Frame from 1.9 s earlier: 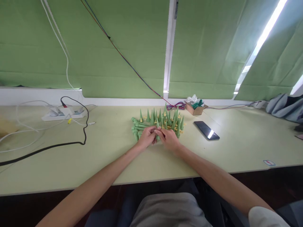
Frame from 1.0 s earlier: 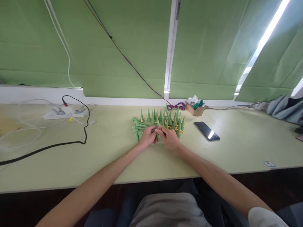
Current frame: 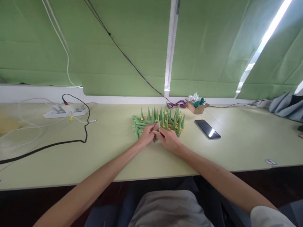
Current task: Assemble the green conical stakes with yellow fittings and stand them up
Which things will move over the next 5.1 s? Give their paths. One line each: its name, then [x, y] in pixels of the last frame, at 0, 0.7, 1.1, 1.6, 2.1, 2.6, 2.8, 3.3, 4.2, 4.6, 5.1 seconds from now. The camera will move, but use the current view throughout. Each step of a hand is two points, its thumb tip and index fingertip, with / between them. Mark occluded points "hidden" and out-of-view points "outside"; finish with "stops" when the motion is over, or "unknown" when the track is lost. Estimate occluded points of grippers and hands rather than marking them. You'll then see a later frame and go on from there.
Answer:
left hand: [160, 124]/[158, 133] [161, 124]/[158, 133] [161, 124]/[158, 133] [161, 123]/[158, 132] [160, 122]/[159, 132] [161, 124]/[159, 132] [161, 123]/[157, 131] [161, 124]/[155, 130] [159, 126]/[155, 131] [160, 125]/[158, 128] [153, 130]/[158, 127]
right hand: [155, 131]/[159, 137] [155, 132]/[159, 135] [155, 133]/[159, 135] [155, 132]/[159, 136] [154, 132]/[163, 139] [157, 131]/[163, 138] [161, 126]/[164, 136] [161, 124]/[164, 137] [162, 123]/[167, 135] [161, 124]/[165, 134] [159, 131]/[160, 132]

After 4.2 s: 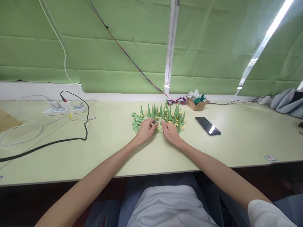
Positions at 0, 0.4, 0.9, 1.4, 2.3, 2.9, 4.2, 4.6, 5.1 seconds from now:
left hand: [158, 123]/[155, 128] [160, 122]/[158, 125] [153, 127]/[158, 124] [153, 128]/[157, 126] [151, 128]/[155, 130] [150, 114]/[150, 115] [155, 116]/[153, 116] [161, 123]/[158, 124] [156, 120]/[156, 123]
right hand: [161, 120]/[166, 132] [161, 121]/[165, 131] [159, 128]/[160, 129] [161, 129]/[161, 131] [160, 130]/[160, 131] [157, 129]/[158, 131] [164, 119]/[163, 122] [162, 122]/[163, 124] [160, 127]/[161, 129]

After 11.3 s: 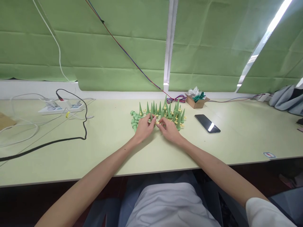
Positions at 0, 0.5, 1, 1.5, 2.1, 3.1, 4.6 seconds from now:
right hand: [157, 125]/[158, 125] [159, 125]/[160, 127] [159, 126]/[161, 127] [158, 127]/[159, 128] [158, 126]/[159, 131] [158, 125]/[161, 130] [158, 124]/[160, 128]

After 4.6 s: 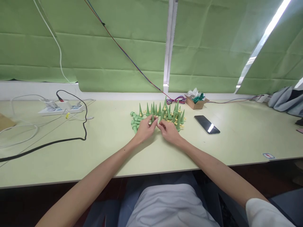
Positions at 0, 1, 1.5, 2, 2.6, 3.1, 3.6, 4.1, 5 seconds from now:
green conical stake: [154, 124] [155, 126] [156, 127] [158, 127] [158, 126] [158, 126] [157, 127] [161, 123] [159, 124]
left hand: [159, 120]/[158, 122] [158, 116]/[158, 122] [156, 117]/[158, 120] [155, 116]/[158, 120] [157, 117]/[159, 121] [158, 117]/[159, 122] [158, 119]/[156, 127] [148, 115]/[149, 115] [145, 125]/[147, 122]

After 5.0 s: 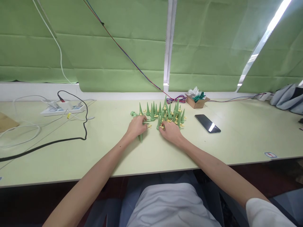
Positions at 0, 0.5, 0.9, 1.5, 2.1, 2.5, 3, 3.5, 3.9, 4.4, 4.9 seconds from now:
green conical stake: hidden hidden hidden [148, 128] [147, 128] [147, 132] [151, 133] [152, 131] [150, 131] [150, 132] [152, 134]
small yellow fitting: [149, 126] [149, 126] [149, 126] [156, 130] [156, 130] [155, 128] [156, 126] [157, 126] [154, 127] [155, 125] hidden
left hand: [145, 125]/[147, 122] [148, 125]/[146, 126] [149, 127]/[149, 129] [155, 131]/[154, 133] [155, 130]/[154, 133] [154, 124]/[152, 126] [158, 123]/[152, 125] [156, 120]/[151, 123] [156, 119]/[151, 122] [157, 121]/[153, 124] [157, 124]/[155, 127]
right hand: [161, 127]/[162, 128] [161, 126]/[161, 125] [161, 124]/[161, 122] [159, 129]/[155, 126] [159, 131]/[154, 130] stops

